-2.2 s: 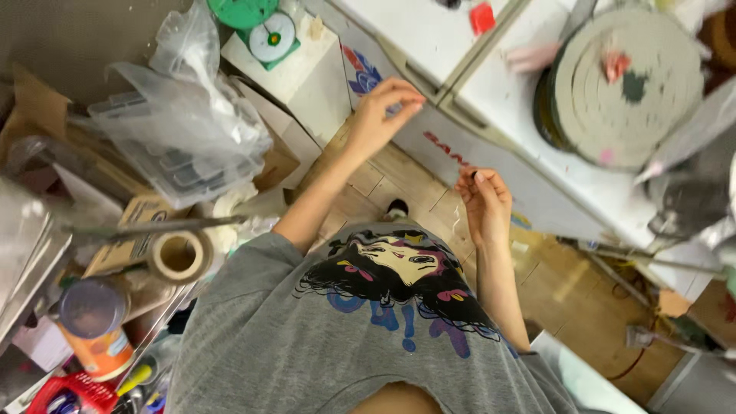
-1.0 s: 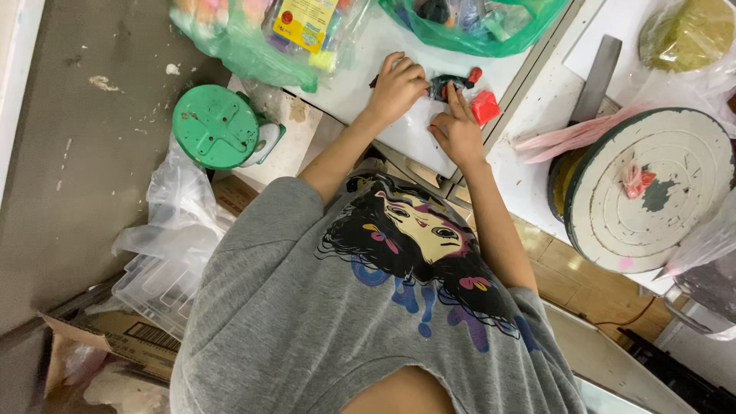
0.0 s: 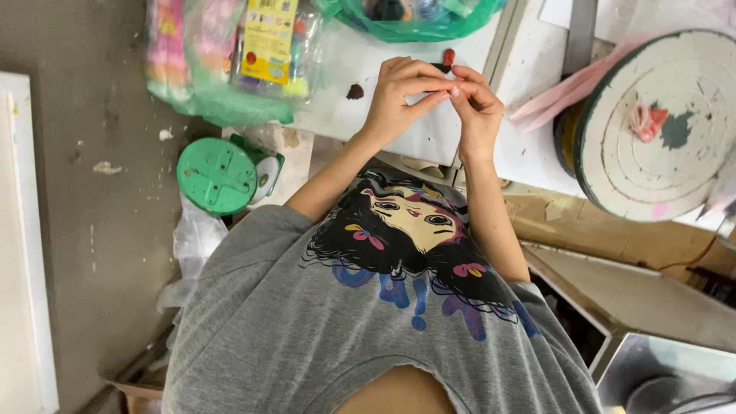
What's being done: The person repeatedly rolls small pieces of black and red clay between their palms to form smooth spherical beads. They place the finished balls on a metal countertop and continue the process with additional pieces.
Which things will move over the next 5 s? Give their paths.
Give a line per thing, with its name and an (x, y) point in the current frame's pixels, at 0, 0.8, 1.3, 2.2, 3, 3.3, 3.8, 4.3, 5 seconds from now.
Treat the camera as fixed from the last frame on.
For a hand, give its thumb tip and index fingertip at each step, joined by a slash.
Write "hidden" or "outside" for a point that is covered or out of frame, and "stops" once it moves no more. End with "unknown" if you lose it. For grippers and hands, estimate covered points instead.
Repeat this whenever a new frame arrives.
small black clay piece: hidden (504, 131) (474, 114) hidden (548, 177) (609, 321) hidden hidden hidden
left hand: (443, 95)/(447, 86) (493, 132)/(508, 123) (410, 56)/(409, 50) (397, 69)/(394, 66) (539, 180)/(553, 164) (612, 329)/(632, 322) outside outside outside
right hand: (452, 90)/(450, 88) (573, 94)/(535, 45) (517, 86)/(495, 66) (429, 87)/(428, 85) (618, 189)/(593, 123) (656, 357)/(681, 300) outside outside outside

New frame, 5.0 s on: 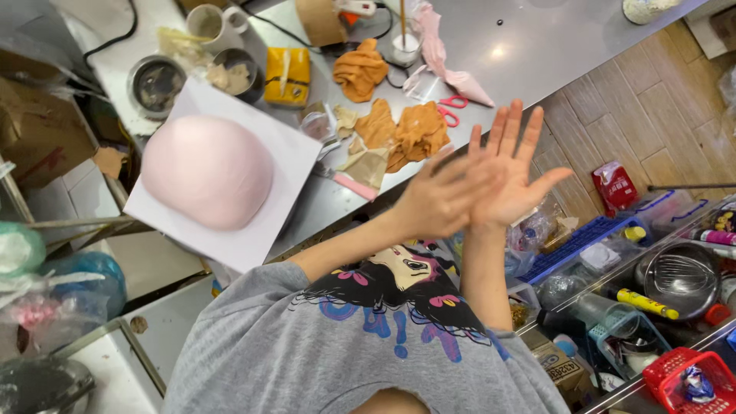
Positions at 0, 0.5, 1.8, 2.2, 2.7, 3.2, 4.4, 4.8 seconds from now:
small black clay piece: hidden (598, 57) (657, 20) (665, 24) (677, 27) hidden (679, 29) (663, 36)
left hand: (470, 206)/(498, 176) (597, 92)/(603, 51) (672, 60)/(664, 4) (682, 61)/(675, 6) (688, 74)/(697, 15) (688, 62)/outside (689, 75)/(685, 23) (673, 85)/(679, 22)
right hand: (574, 173)/(542, 112) (723, 8)/outside outside outside outside outside outside outside

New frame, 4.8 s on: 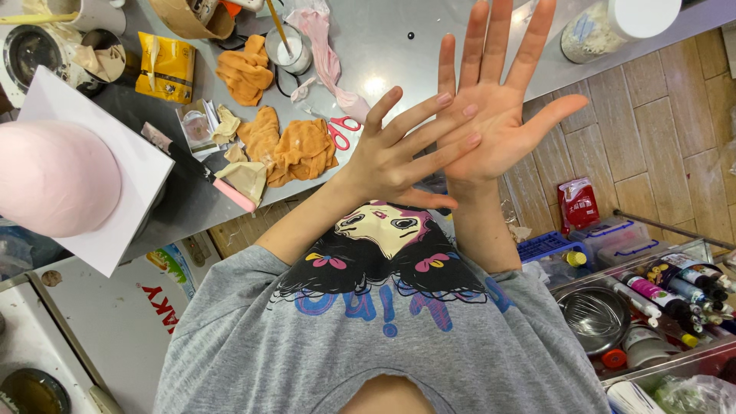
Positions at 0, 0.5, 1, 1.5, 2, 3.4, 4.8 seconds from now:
small black clay piece: (473, 141) (469, 138) (460, 134) (462, 134) (464, 134) (405, 39) (403, 37)
left hand: (459, 205)/(474, 137) (455, 149)/(470, 122) (452, 135)/(438, 79) (464, 145)/(418, 47) (450, 149)/(463, 124) (404, 40)/(400, 38) (405, 43)/(401, 34)
right hand: (594, 101)/(547, 8) (580, 88)/(526, 4) (572, 90)/(515, 7) (569, 91)/(514, 10) (569, 86)/(508, 8) (558, 122)/(534, 84) (528, 121)/(508, 91)

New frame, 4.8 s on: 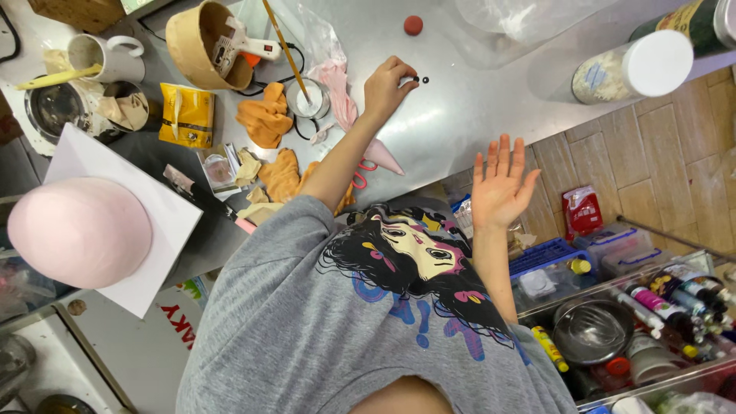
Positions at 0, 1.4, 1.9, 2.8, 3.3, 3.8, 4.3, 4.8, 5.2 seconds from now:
left hand: (418, 85)/(414, 76) (427, 107)/(417, 76) (414, 107)/(415, 77) (413, 95)/(410, 69) (415, 90)/(415, 78) (414, 89)/(410, 74) (384, 118)/(383, 106) (462, 121)/(461, 101) (512, 130)/(516, 116)
right hand: (539, 172)/(520, 140) (554, 89)/(523, 76) (547, 90)/(517, 80) (533, 89)/(505, 82) (533, 89)/(504, 82) (526, 90)/(502, 83) (449, 68)/(457, 65) (469, 108)/(474, 77) (512, 118)/(528, 84)

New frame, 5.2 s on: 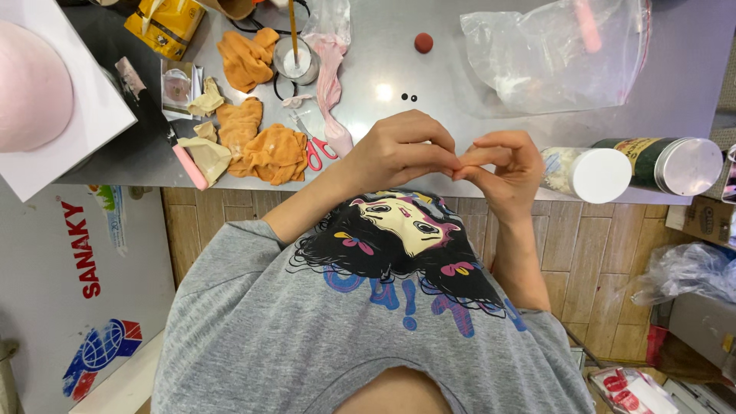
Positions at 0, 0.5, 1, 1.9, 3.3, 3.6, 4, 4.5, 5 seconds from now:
tiny white clay piece: hidden hidden (432, 141) hidden hidden hidden (495, 156) hidden hidden
left hand: (448, 174)/(455, 163) (450, 171)/(455, 157) (438, 130)/(432, 127) (483, 173)/(492, 148) (489, 196)/(496, 156) (489, 198)/(496, 154) (481, 198)/(489, 152) (485, 207)/(488, 154) (482, 200)/(491, 149)
right hand: (459, 165)/(483, 141) (458, 165)/(455, 159) (490, 140)/(479, 144) (578, 106)/(532, 45) (628, 150)/(592, 43) (628, 151)/(590, 45) (628, 151)/(590, 43) (621, 147)/(583, 43) (619, 143)/(580, 43)

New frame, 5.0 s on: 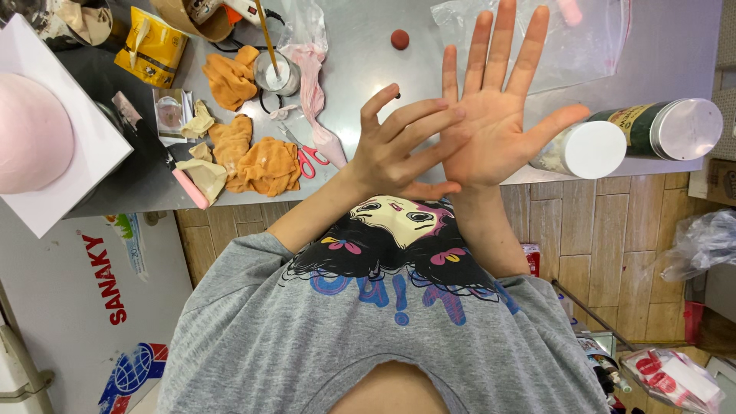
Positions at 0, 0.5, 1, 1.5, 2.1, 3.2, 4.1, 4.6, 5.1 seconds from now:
small black clay piece: (387, 94) (387, 94) (387, 94) hidden hidden (378, 96) (373, 107) (383, 115) (387, 118)
tiny white clay piece: hidden hidden (464, 130) (442, 100) (416, 65) (317, 90) (357, 81) (393, 100) hidden
left hand: (461, 188)/(464, 135) (451, 191)/(460, 129) (454, 183)/(459, 126) (448, 154)/(451, 120) (403, 95)/(414, 61) (310, 118)/(314, 86) (333, 102)/(355, 76) (359, 124)/(387, 102) (372, 138)/(387, 110)
right hand: (594, 113)/(541, 17) (594, 109)/(538, 15) (590, 108)/(534, 17) (590, 113)/(533, 19) (553, 98)/(510, 41) (387, 97)/(390, 92) (399, 108)/(406, 89) (401, 119)/(411, 97) (404, 121)/(414, 98)

